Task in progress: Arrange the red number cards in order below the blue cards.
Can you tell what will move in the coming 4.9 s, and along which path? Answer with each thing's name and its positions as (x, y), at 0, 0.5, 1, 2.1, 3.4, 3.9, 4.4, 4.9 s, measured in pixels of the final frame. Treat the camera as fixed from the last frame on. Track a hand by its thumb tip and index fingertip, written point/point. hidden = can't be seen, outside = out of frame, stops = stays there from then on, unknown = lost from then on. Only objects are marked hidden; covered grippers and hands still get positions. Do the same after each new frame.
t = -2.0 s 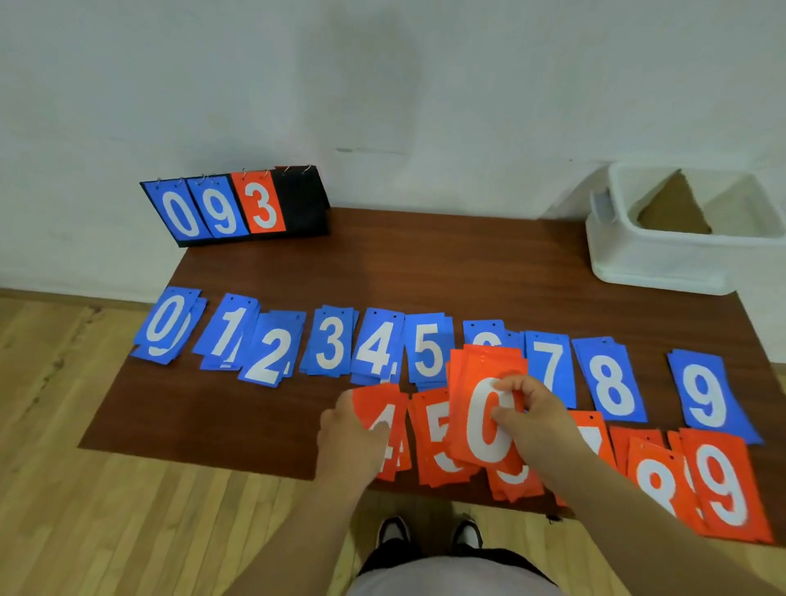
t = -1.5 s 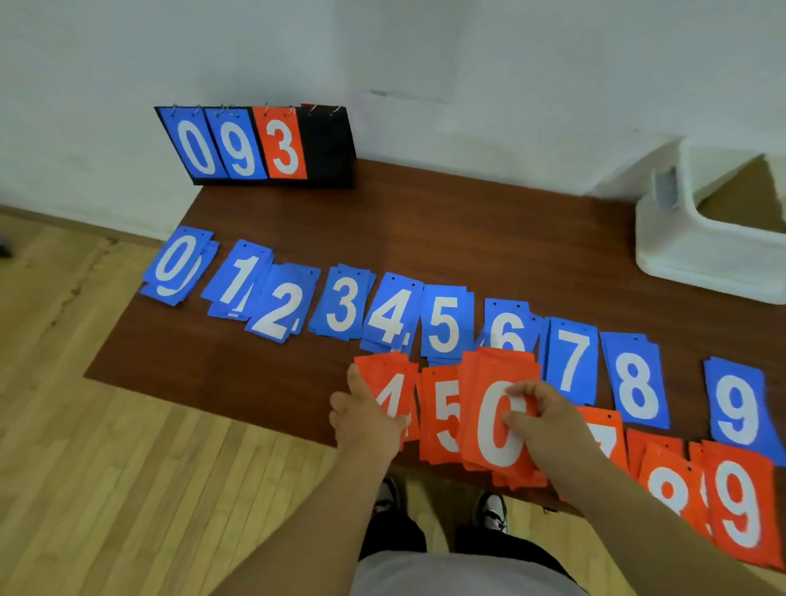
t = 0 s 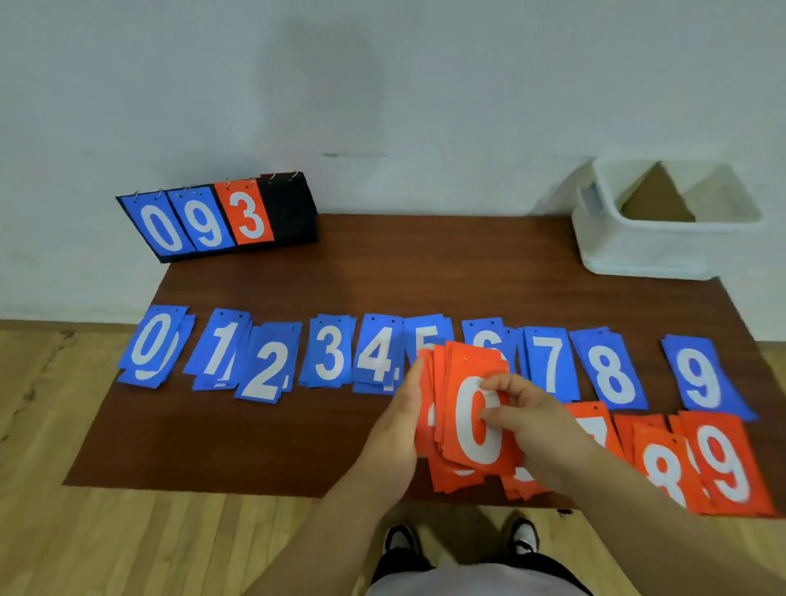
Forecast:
red card stack with 0 on top: (474, 409) (588, 439) (606, 432) (526, 426) (682, 444) (631, 390) (569, 362) (686, 386)
red number 5 cards: (454, 476) (486, 431) (492, 453) hidden hidden hidden hidden hidden
red number 6 cards: (523, 483) (523, 483) (523, 483) (523, 483) (543, 453) (573, 424) (560, 336) hidden
left hand: (418, 374)/(429, 368) (485, 445)/(421, 402) (474, 457)/(425, 424) (503, 377)/(487, 348) (540, 470)/(497, 433) (517, 413)/(497, 380) (530, 329)/(535, 297) (588, 378)/(557, 348)
right hand: (484, 411)/(480, 389) (598, 436)/(597, 416) (611, 427)/(606, 405) (527, 427)/(523, 399) (686, 437)/(681, 415) (639, 391)/(634, 366) (568, 371)/(565, 342) (691, 386)/(694, 361)

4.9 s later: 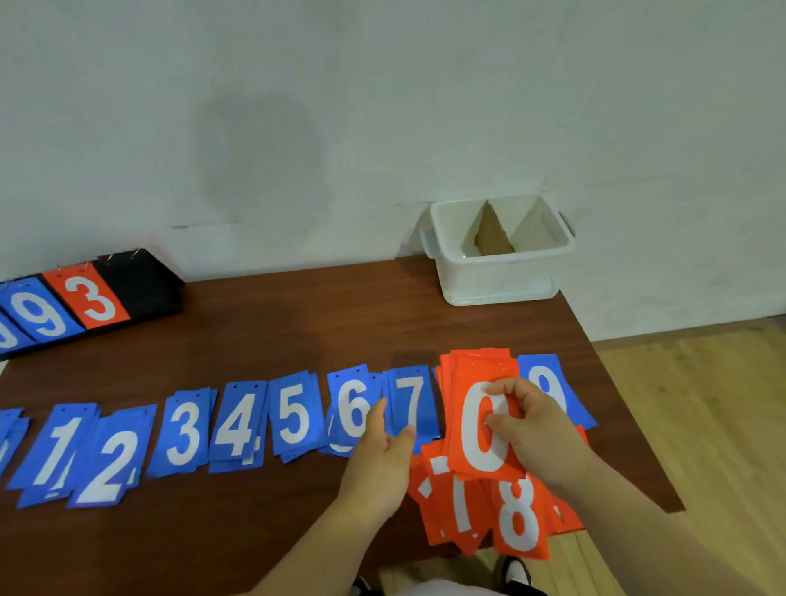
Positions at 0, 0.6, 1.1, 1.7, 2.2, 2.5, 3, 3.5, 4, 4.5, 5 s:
red card stack with 0 on top: (483, 415) (563, 443) (518, 436) (419, 443) (548, 433) (633, 451) (642, 459) (598, 436) (569, 430) (673, 439) (688, 456)
red number 7 cards: (454, 498) (470, 485) (435, 512) (375, 450) hidden hidden hidden hidden hidden hidden hidden
red number 8 cards: (519, 512) (519, 512) (519, 512) (519, 512) (519, 512) (520, 492) (526, 494) (515, 479) (528, 420) hidden hidden
red number 9 cards: (564, 510) (564, 510) (564, 510) (564, 510) (564, 510) (564, 510) (564, 510) (564, 510) (564, 510) (584, 470) (578, 469)
left hand: (407, 421)/(387, 393) (471, 491)/(405, 464) (418, 512)/(399, 480) (376, 416)/(381, 394) (479, 444)/(442, 409) (526, 498)/(467, 455) (537, 500)/(486, 449) (496, 478)/(465, 426) (569, 414)/(523, 359) (589, 457)/(516, 421) (598, 481)/(548, 428)
right hand: (488, 414)/(485, 390) (570, 439)/(558, 420) (521, 431)/(513, 412) (428, 441)/(413, 421) (556, 437)/(544, 411) (640, 453)/(625, 430) (639, 453)/(630, 435) (600, 435)/(588, 417) (566, 428)/(554, 407) (685, 443)/(669, 418) (699, 452)/(677, 431)

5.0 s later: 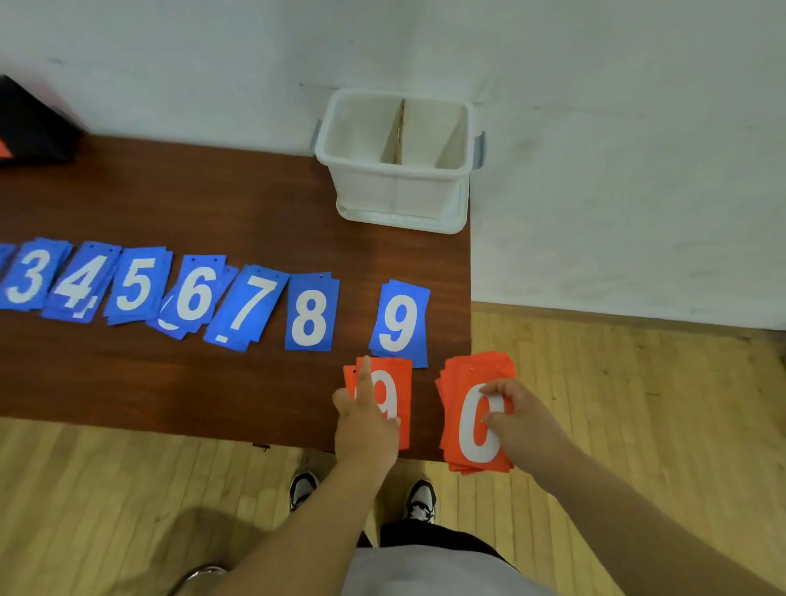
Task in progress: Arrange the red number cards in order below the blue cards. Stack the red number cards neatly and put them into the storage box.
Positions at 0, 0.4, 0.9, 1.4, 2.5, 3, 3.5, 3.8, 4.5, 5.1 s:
red card stack with 0 on top: (478, 414) (448, 391) (316, 297) (152, 282) (273, 344) (282, 382) (286, 382) (280, 374) (277, 368) (152, 277)
red number 9 cards: (382, 401) (365, 399) (256, 331) (139, 268) hidden hidden hidden hidden hidden hidden
left hand: (396, 416)/(359, 355) (362, 399)/(343, 358) (247, 350)/(234, 282) (184, 265)/(141, 202) (278, 343)/(266, 308) (280, 364)/(283, 336) (276, 343)/(286, 331) (272, 340)/(279, 322) (276, 341)/(286, 315) (183, 231)/(163, 191)
right hand: (490, 413)/(480, 388) (458, 386)/(455, 365) (343, 305)/(338, 277) (241, 287)/(225, 254) (307, 349)/(328, 306) (319, 365)/(338, 326) (328, 343)/(317, 357) (323, 337)/(315, 339) (325, 333)/(315, 336) (220, 261)/(223, 206)

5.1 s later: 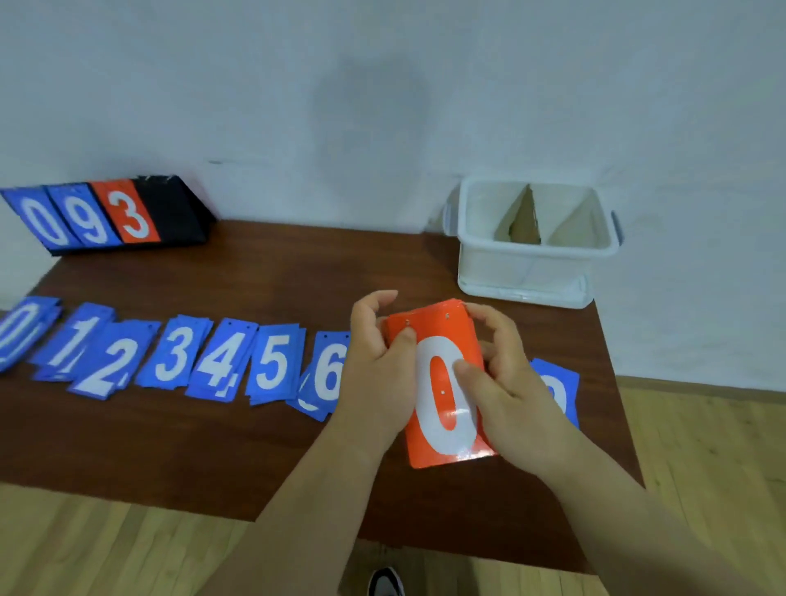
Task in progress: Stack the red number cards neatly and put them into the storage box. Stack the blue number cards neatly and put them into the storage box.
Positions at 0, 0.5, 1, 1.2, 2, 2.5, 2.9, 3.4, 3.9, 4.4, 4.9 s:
red card stack with 0 on top: (441, 385) (406, 283) (468, 190) (498, 164) (476, 221) (486, 207) (457, 202) (407, 194) hidden hidden hidden
left hand: (406, 325)/(401, 289) (398, 254)/(349, 200) (441, 193)/(416, 151) (447, 185)/(436, 157) (464, 220)/(466, 191) (461, 220)/(460, 196) (380, 238)/(354, 199) (104, 346)/(64, 320) outside (8, 344)/outside (4, 343)/(19, 332)
right hand: (456, 358)/(467, 304) (426, 266)/(453, 212) (478, 209)/(465, 179) (514, 180)/(497, 158) (477, 232)/(480, 225) (494, 201)/(486, 205) (441, 219)/(460, 192) (193, 290)/(213, 251) (11, 318)/(44, 278) (19, 313)/(47, 285) (26, 314)/(34, 289)

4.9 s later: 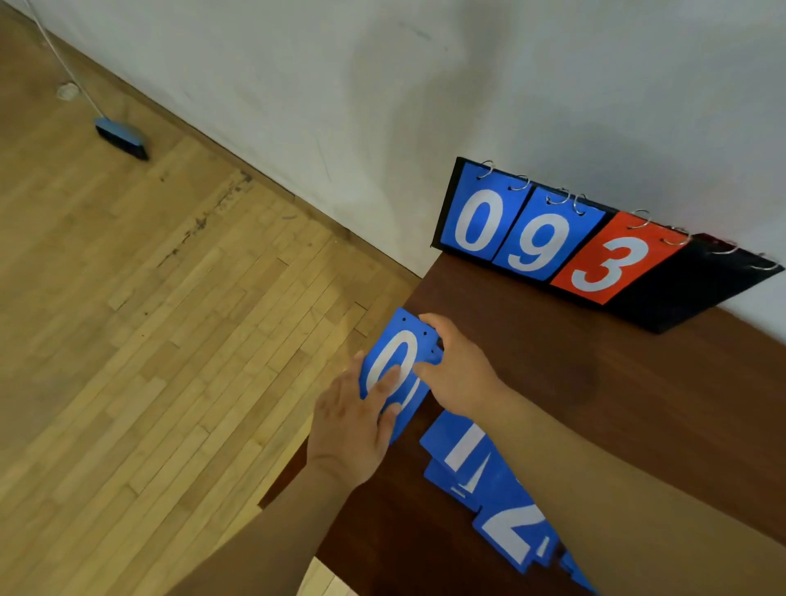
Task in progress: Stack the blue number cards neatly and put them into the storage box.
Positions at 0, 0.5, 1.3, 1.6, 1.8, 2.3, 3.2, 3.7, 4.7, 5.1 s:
blue card stack with 0 on top: (398, 367) (466, 370) (372, 378) (387, 386) (393, 388) (404, 416) (428, 413) (564, 468) outside outside
blue number 1 cards: (462, 452) (462, 452) (462, 433) (458, 426) (459, 425) (465, 427) (505, 437) (689, 547) hidden hidden
left hand: (393, 401)/(392, 366) (449, 407)/(464, 366) (375, 405)/(376, 377) (391, 414)/(389, 386) (400, 415)/(396, 387) (411, 445)/(405, 413) (422, 456)/(426, 424) (531, 526)/(570, 506) outside outside
right hand: (418, 361)/(422, 313) (501, 358)/(500, 304) (462, 438)/(494, 359) (458, 427)/(492, 356) (463, 423)/(492, 357) (470, 420)/(494, 361) (528, 428)/(541, 343) (673, 517)/(732, 410) outside outside

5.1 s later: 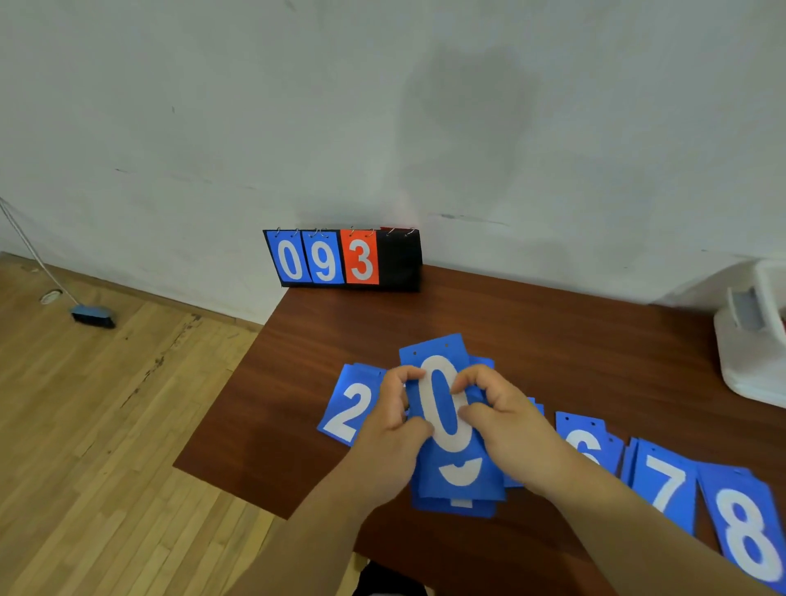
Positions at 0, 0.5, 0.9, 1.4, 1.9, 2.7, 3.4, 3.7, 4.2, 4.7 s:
blue card stack with 0 on top: (447, 412) (422, 388) (418, 402) (422, 402) (419, 384) (516, 431) (494, 428) (487, 427) (474, 397) (552, 371)
blue number 2 cards: (352, 406) (354, 401) (367, 406) (362, 406) (362, 400) (478, 444) hidden hidden hidden hidden
blue number 3 cards: (402, 403) (402, 403) (402, 403) (402, 403) (402, 403) (402, 403) (415, 401) (405, 400) (383, 379) (461, 375)
left hand: (423, 421)/(428, 376) (349, 387)/(322, 364) (373, 413)/(343, 363) (372, 412)/(347, 366) (352, 387)/(352, 353) (475, 405)/(485, 379) (428, 422)/(397, 370) (412, 408)/(393, 367) (371, 379)/(368, 349) (443, 377)/(448, 335)
right hand: (464, 406)/(450, 387) (436, 394)/(422, 375) (432, 405)/(419, 390) (436, 400)/(425, 389) (429, 392)/(418, 370) (532, 438)/(521, 414) (508, 432)/(496, 415) (496, 425)/(488, 410) (481, 400)/(474, 375) (559, 388)/(551, 366)

